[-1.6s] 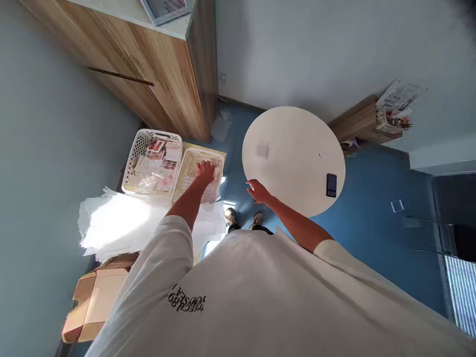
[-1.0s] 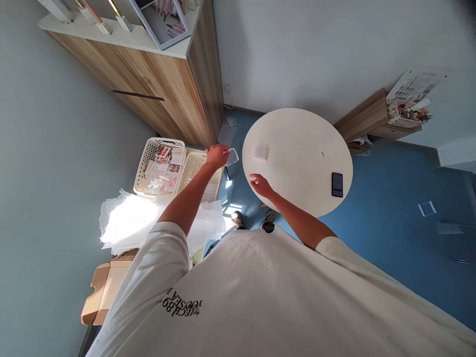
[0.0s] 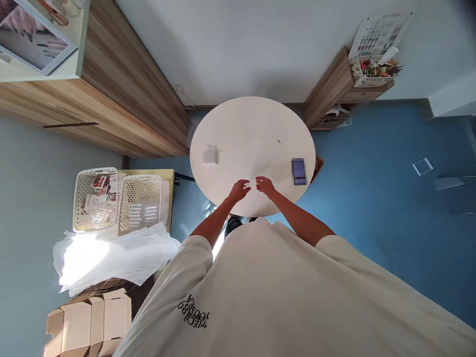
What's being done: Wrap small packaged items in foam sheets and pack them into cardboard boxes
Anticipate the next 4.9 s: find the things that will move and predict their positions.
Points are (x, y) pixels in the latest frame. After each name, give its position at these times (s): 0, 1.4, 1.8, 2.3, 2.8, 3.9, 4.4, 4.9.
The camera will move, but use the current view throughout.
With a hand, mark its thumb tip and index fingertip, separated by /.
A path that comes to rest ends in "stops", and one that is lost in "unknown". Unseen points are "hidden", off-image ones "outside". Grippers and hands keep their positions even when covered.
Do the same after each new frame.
small clear plastic case: (251, 184) (250, 185) (250, 185) (249, 183) (249, 182) (251, 173) stops
left hand: (251, 188)/(251, 183) (247, 183)/(247, 180) (245, 188)/(242, 181) (243, 192)/(243, 186) (244, 197)/(247, 190) (240, 195)/(240, 186) (222, 193)/(223, 185) (174, 197)/(178, 189)
right hand: (256, 182)/(256, 180) (255, 185)/(250, 182) (258, 185)/(251, 183) (260, 182)/(256, 174) (256, 191)/(252, 186) (265, 188)/(262, 181) (245, 185)/(239, 179) (199, 194)/(193, 189)

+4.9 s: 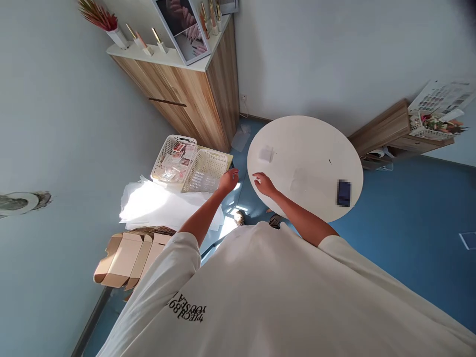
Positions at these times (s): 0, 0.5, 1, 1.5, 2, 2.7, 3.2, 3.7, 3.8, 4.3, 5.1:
card of pink press-on nails: hidden hidden hidden hidden hidden (249, 150) (296, 175) (304, 184) (303, 185) (297, 187) (296, 186)
left hand: (236, 175)/(240, 171) (198, 156)/(202, 152) (191, 156)/(193, 152) (196, 152)/(194, 150) (190, 148)/(188, 145) (244, 156)/(247, 154) (289, 178)/(294, 179) (291, 184)/(294, 182) (288, 186)/(291, 184) (288, 192)/(289, 188) (288, 193)/(290, 190)
right hand: (255, 180)/(250, 175) (234, 173)/(229, 168) (213, 164)/(208, 160) (212, 160)/(210, 158) (214, 162)/(211, 159) (258, 164)/(256, 158) (297, 175)/(297, 171) (307, 186)/(307, 181) (306, 188)/(307, 184) (298, 195)/(302, 191) (298, 193)/(301, 192)

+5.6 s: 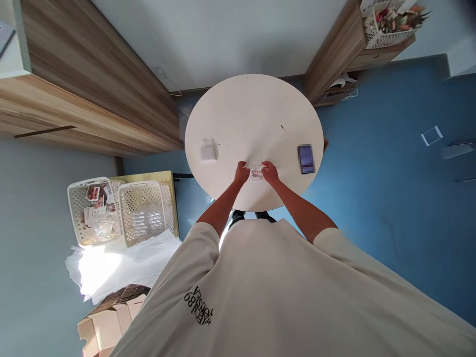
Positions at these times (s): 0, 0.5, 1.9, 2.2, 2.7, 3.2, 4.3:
left hand: (250, 172)/(247, 163) (250, 170)/(244, 156) (247, 193)/(253, 175) (247, 193)/(253, 175) (243, 199)/(245, 183) (233, 210)/(234, 196) (145, 260)/(151, 241)
right hand: (263, 171)/(261, 165) (259, 168)/(261, 157) (264, 190)/(257, 173) (263, 190)/(257, 173) (268, 194)/(263, 180) (256, 201)/(251, 187) (192, 246)/(184, 238)

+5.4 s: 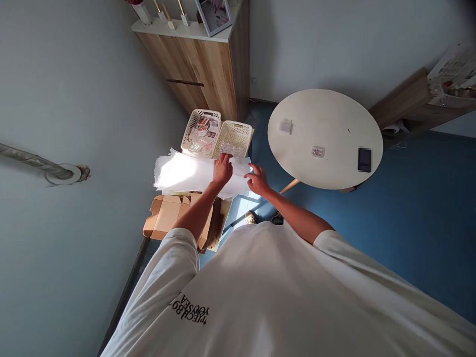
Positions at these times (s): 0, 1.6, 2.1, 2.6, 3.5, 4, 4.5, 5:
small clear plastic case: (318, 152) (318, 152) hidden hidden hidden (314, 151) (305, 149) (315, 150)
card of pink press-on nails: (318, 152) (318, 152) hidden hidden hidden (314, 151) (305, 149) (315, 150)
white foam sheet: (230, 177) (279, 162) (313, 152) (318, 143) (315, 136) (330, 141) (327, 143) (316, 145)
left hand: (229, 164)/(233, 157) (275, 150)/(280, 139) (302, 147)/(305, 137) (304, 151)/(306, 143) (299, 152)/(301, 147) (308, 157)/(310, 148) (304, 156)/(302, 147) (313, 156)/(313, 146)
right hand: (250, 180)/(245, 179) (307, 150)/(306, 151) (330, 148)/(331, 147) (337, 151)/(339, 150) (326, 161)/(324, 152) (333, 165)/(335, 157) (328, 166)/(327, 157) (318, 169)/(315, 162)

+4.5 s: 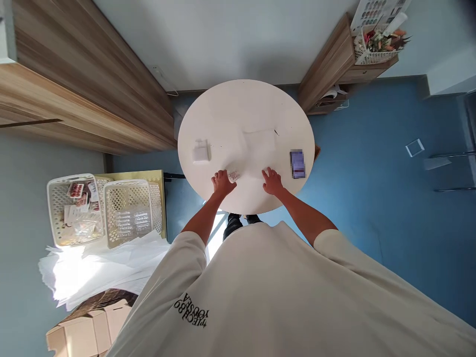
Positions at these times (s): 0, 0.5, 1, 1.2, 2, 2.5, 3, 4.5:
small clear plastic case: (233, 176) (244, 174) (247, 176) (247, 175) (246, 175) (246, 174) hidden hidden
card of pink press-on nails: (233, 176) (244, 174) (247, 176) (247, 175) (246, 175) hidden hidden hidden
white foam sheet: (257, 156) (245, 163) (246, 164) (247, 163) (245, 164) (244, 160) (244, 158) (242, 157)
left hand: (235, 183)/(230, 171) (244, 181)/(241, 168) (245, 183)/(244, 170) (245, 183)/(244, 169) (243, 190)/(242, 180) (238, 174)/(239, 176) (242, 181)/(246, 174) (243, 174)/(246, 172)
right hand: (264, 184)/(263, 171) (254, 194)/(250, 183) (264, 182)/(267, 175) (264, 181)/(267, 174) (259, 184)/(256, 184) (256, 180)/(251, 176) (255, 181)/(248, 174) (251, 174)/(252, 174)

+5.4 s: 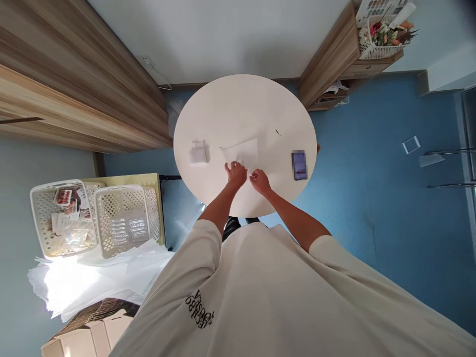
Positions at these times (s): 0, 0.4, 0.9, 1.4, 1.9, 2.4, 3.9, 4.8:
white foam sheet: (241, 157) (239, 159) (243, 158) (247, 159) (248, 160) (245, 162) (249, 166) (249, 167)
left hand: (245, 171)/(246, 171) (230, 177)/(228, 170) (239, 181)/(237, 182) (245, 178)/(244, 179) (247, 180)/(250, 181) (244, 190)/(249, 179) (244, 187)/(249, 178) (241, 193)/(248, 181)
right hand: (251, 177)/(252, 178) (251, 179)/(246, 177) (252, 183)/(245, 178) (254, 189)/(245, 180) (258, 177)/(252, 172) (247, 171)/(243, 162) (255, 185)/(249, 176) (256, 187)/(249, 180)

